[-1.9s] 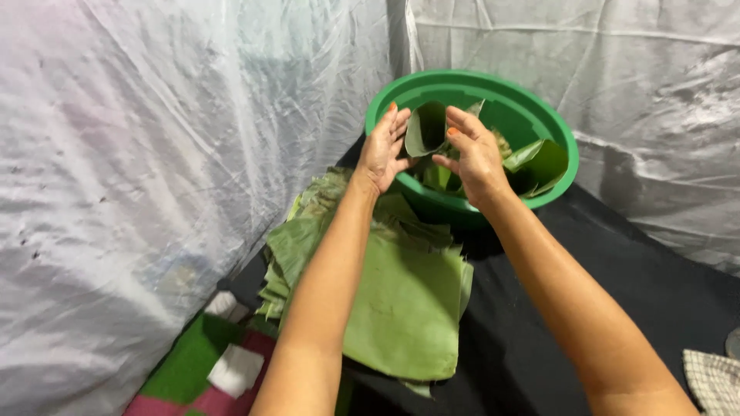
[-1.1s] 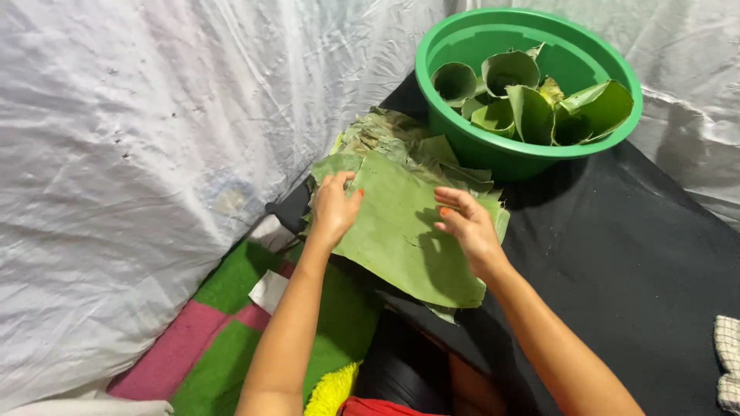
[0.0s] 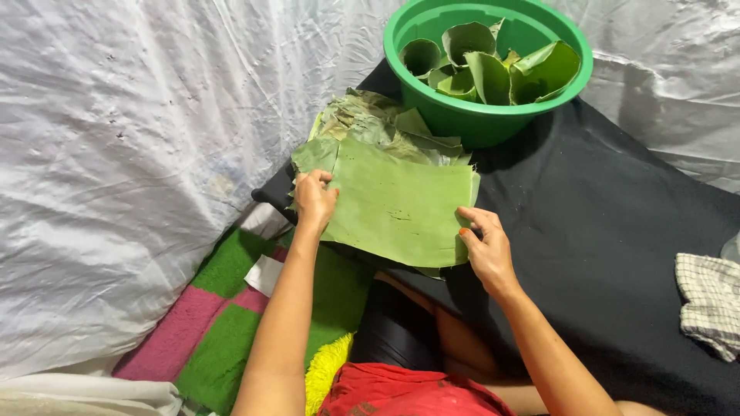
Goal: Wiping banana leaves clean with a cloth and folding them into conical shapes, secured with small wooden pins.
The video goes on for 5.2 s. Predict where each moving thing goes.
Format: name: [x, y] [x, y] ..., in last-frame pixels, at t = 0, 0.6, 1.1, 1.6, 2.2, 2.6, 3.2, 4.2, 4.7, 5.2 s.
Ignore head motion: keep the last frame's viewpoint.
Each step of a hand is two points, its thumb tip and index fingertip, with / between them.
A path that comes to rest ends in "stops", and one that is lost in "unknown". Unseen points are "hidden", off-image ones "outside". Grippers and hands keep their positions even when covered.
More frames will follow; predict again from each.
flat green banana leaf sheet: [399, 206] [461, 222] [475, 225] [530, 228] [632, 278] [649, 286] [619, 274] [636, 269] [651, 273] [638, 269]
white checkered cloth: [711, 303] [711, 303] [711, 303] [711, 303] [711, 303] [693, 312] [678, 273] [624, 271] [571, 280] [647, 277]
left hand: [337, 194]/[331, 181] [361, 178]/[367, 170] [395, 203]/[390, 187] [442, 191]/[447, 182] [541, 234]/[555, 231] [543, 250]/[554, 246] [547, 251]/[558, 244] [553, 248]/[568, 233] [544, 255]/[563, 238] [545, 258]/[562, 240]
right hand: [462, 234]/[458, 209] [525, 254]/[528, 223] [532, 262]/[538, 232] [577, 271]/[587, 242] [696, 330]/[702, 304] [709, 340]/[718, 313] [730, 310]/[723, 278] [673, 295]/[665, 276] [584, 305]/[579, 280] [656, 300]/[656, 276]

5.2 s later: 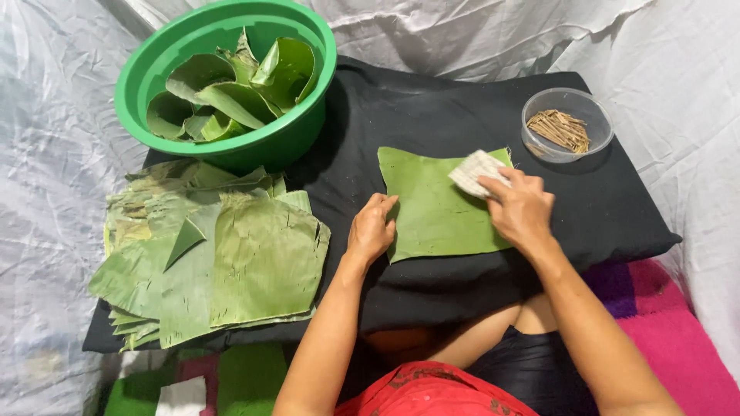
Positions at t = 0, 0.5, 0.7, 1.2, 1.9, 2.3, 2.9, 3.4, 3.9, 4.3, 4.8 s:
white checkered cloth: [482, 177] [432, 173] [464, 168] [430, 199] [450, 187] [473, 181] [448, 168] [449, 186] [460, 200] [460, 200] [464, 195]
left hand: [391, 225]/[396, 199] [391, 225]/[395, 201] [390, 225]/[393, 201] [392, 225]/[392, 200] [394, 226]/[392, 201] [392, 226]/[393, 201] [391, 228]/[393, 203] [392, 228]/[392, 203] [394, 229]/[395, 204] [391, 223]/[391, 199] [496, 225]/[482, 191]
right hand: [489, 201]/[478, 182] [439, 193]/[428, 178] [468, 188]/[460, 176] [437, 221]/[424, 204] [455, 214]/[446, 193] [477, 207]/[469, 188] [451, 188]/[441, 174] [442, 210]/[443, 190] [520, 186]/[521, 164] [522, 193]/[516, 180] [531, 195]/[519, 179]

